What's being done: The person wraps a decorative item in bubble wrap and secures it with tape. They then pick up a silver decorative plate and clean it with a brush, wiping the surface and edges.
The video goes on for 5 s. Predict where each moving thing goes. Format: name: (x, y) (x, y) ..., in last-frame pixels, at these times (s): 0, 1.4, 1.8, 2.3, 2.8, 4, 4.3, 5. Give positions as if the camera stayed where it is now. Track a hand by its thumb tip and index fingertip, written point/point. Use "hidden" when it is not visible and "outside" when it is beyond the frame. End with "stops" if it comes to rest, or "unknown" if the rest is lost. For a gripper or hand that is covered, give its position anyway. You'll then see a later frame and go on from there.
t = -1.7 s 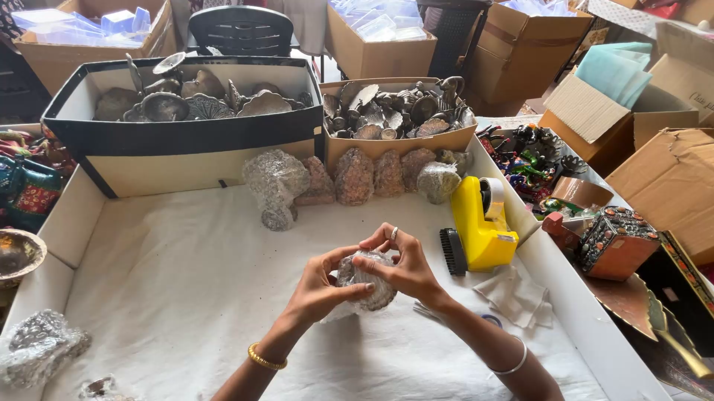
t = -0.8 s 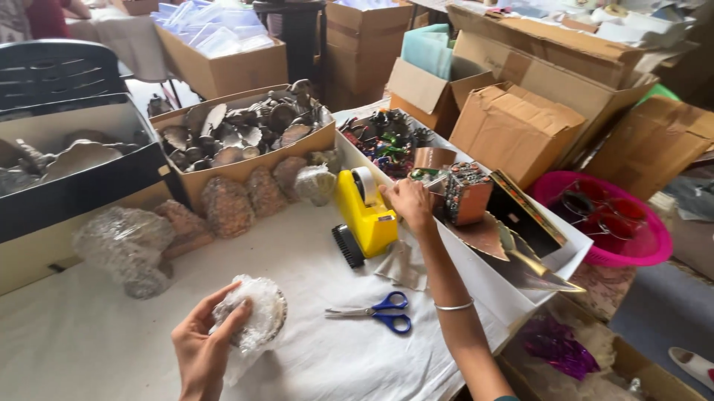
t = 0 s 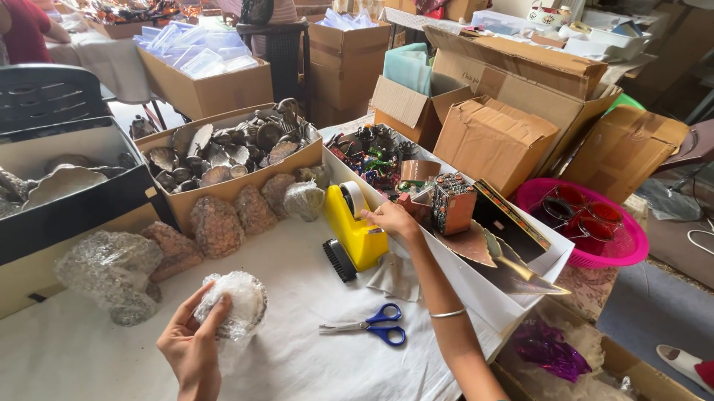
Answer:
bubble-wrapped decorative item: (233, 306) (231, 300) (233, 300) (236, 297) (231, 296) (240, 292) stops
strip of clear tape: hidden (371, 235) (372, 234) (376, 245) (239, 289) hidden hidden hidden
left hand: (224, 299)/(209, 280) (222, 295)/(209, 275) (224, 293)/(211, 274) (226, 290)/(215, 272) (222, 287)/(215, 270) (210, 278)/(225, 269) (212, 279)/(225, 272) (214, 279)/(190, 262)
right hand: (362, 212)/(373, 222) (371, 240)/(376, 248) (376, 242)/(378, 245) (375, 252)/(381, 245) (247, 296)/(238, 287) (225, 279)/(228, 246) (221, 267)/(235, 256) (223, 252)/(222, 253)

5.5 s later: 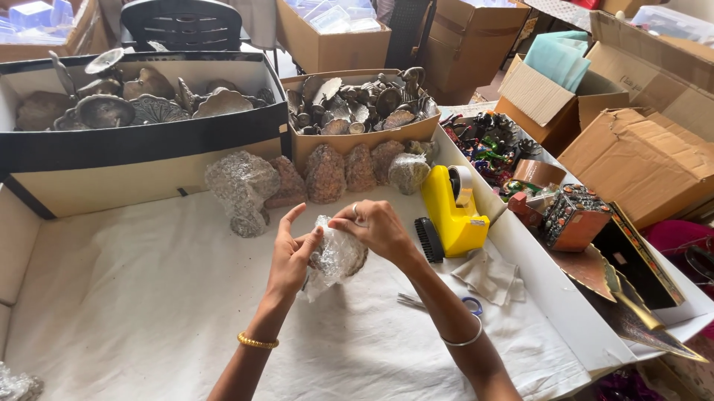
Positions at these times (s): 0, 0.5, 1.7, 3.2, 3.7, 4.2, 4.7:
bubble-wrapped decorative item: (337, 253) (335, 265) (302, 217) (315, 241) (318, 233) (314, 230) (312, 234)
left hand: (321, 229)/(305, 208) (322, 235)/(299, 213) (326, 259)/(314, 234) (333, 268)/(300, 231) (303, 265)/(295, 269) (313, 263)/(298, 275) (316, 267)/(316, 263)
right hand: (334, 225)/(335, 217) (333, 252)/(339, 233) (335, 243)/(339, 242) (337, 247)/(340, 217) (335, 239)/(343, 209) stops

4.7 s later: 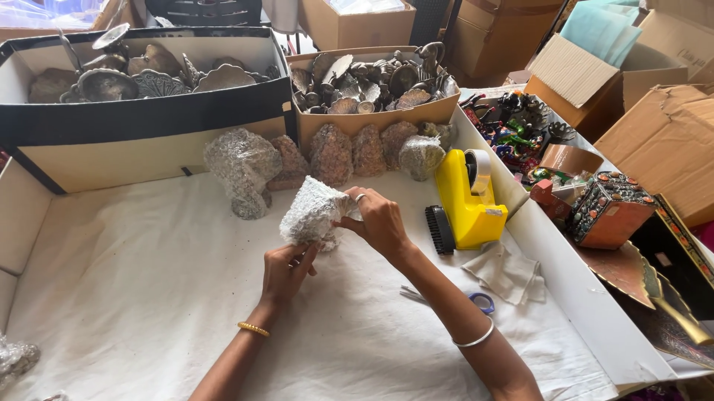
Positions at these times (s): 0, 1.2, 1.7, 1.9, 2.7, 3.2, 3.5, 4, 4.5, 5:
strip of clear tape: hidden hidden hidden hidden hidden (489, 187) (488, 209) (493, 216) (496, 218) (499, 241)
left hand: (317, 249)/(318, 246) (318, 233)/(298, 193) (317, 232)/(314, 188) (312, 232)/(313, 192) (315, 235)/(279, 208) (313, 235)/(285, 207) (313, 236)/(289, 207) stops
right hand: (333, 222)/(348, 194) (333, 224)/(347, 199) (331, 226)/(344, 197) (340, 226)/(354, 167) (485, 188)/(490, 204) (494, 187)/(494, 202) (489, 214)/(489, 228) (494, 221)/(497, 231) (495, 223)/(500, 230) (499, 245)/(510, 245)

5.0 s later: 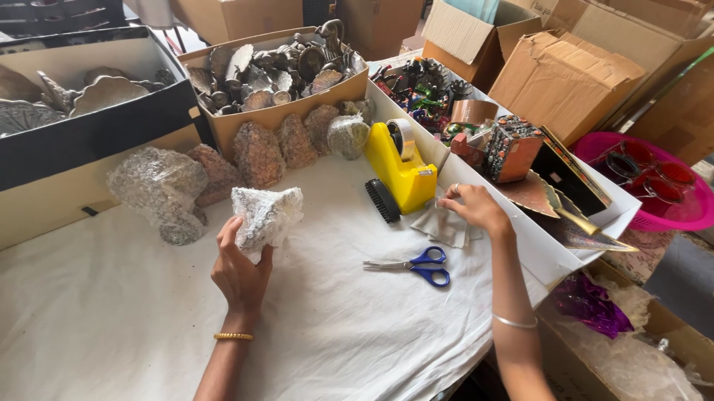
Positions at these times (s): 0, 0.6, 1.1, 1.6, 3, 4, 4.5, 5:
bubble-wrapped decorative item: (266, 218) (273, 215) (277, 213) (279, 210) (274, 211) (263, 220) stops
strip of clear tape: (438, 200) (295, 252) hidden hidden hidden hidden hidden hidden
strip of clear tape: hidden hidden hidden hidden hidden (417, 160) (428, 163) (433, 180)
left hand: (267, 241)/(238, 219) (263, 225)/(283, 199) (278, 235)/(288, 198) (261, 237)/(286, 199) (277, 233)/(280, 203) (275, 265)/(225, 213) stops
right hand: (439, 204)/(448, 202) (298, 262)/(296, 255) (280, 251)/(282, 240) (275, 239)/(284, 231) (321, 214)/(324, 223) (422, 153)/(424, 164) (442, 163)/(432, 167) (442, 183)/(430, 184)

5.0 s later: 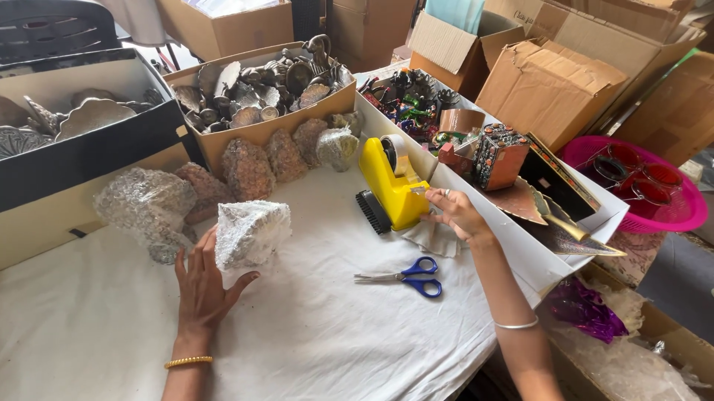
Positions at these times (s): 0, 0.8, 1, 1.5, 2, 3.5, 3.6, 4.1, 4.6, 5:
strip of clear tape: (422, 189) (424, 198) (425, 198) (379, 242) hidden hidden hidden hidden hidden hidden
left hand: (260, 276)/(215, 230) (263, 276)/(215, 233) (263, 279)/(215, 232) (264, 283)/(214, 233) (264, 277)/(219, 229) (257, 269)/(224, 235) (257, 269)/(223, 235) (257, 271)/(222, 234) (275, 284)/(240, 249) (312, 284)/(288, 250)
right hand: (431, 192)/(419, 192) (424, 201)/(421, 204) (424, 201)/(422, 204) (386, 244)/(382, 241) (268, 252)/(273, 249) (255, 252)/(266, 261) (256, 254)/(270, 265) (260, 264)/(278, 273) (281, 255)/(284, 225) (278, 241)/(295, 204)

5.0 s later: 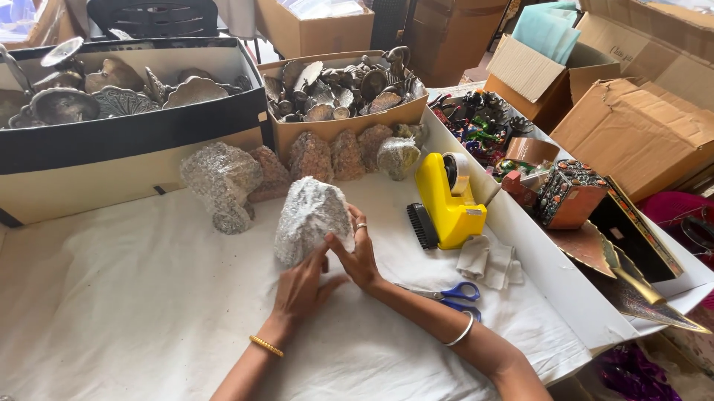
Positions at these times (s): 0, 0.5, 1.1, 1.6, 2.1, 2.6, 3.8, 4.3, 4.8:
bubble-wrapped decorative item: (314, 221) (308, 221) (314, 217) (309, 219) (311, 221) (283, 239) (32, 217) (23, 213) (29, 205)
left hand: (349, 284)/(332, 246) (259, 236)/(257, 222) (297, 244)/(279, 236) (321, 276)/(271, 211) (326, 277)/(275, 214) (311, 289)/(257, 258) (93, 251)/(33, 235) (85, 251)/(42, 245) (168, 101)/(153, 114)
right hand: (326, 236)/(346, 205) (332, 237)/(339, 219) (353, 208)/(351, 196) (343, 218)/(346, 202) (370, 205)/(347, 205) (363, 205)/(344, 208) (335, 225)/(327, 236) (330, 228)/(325, 240) (328, 236)/(327, 240)

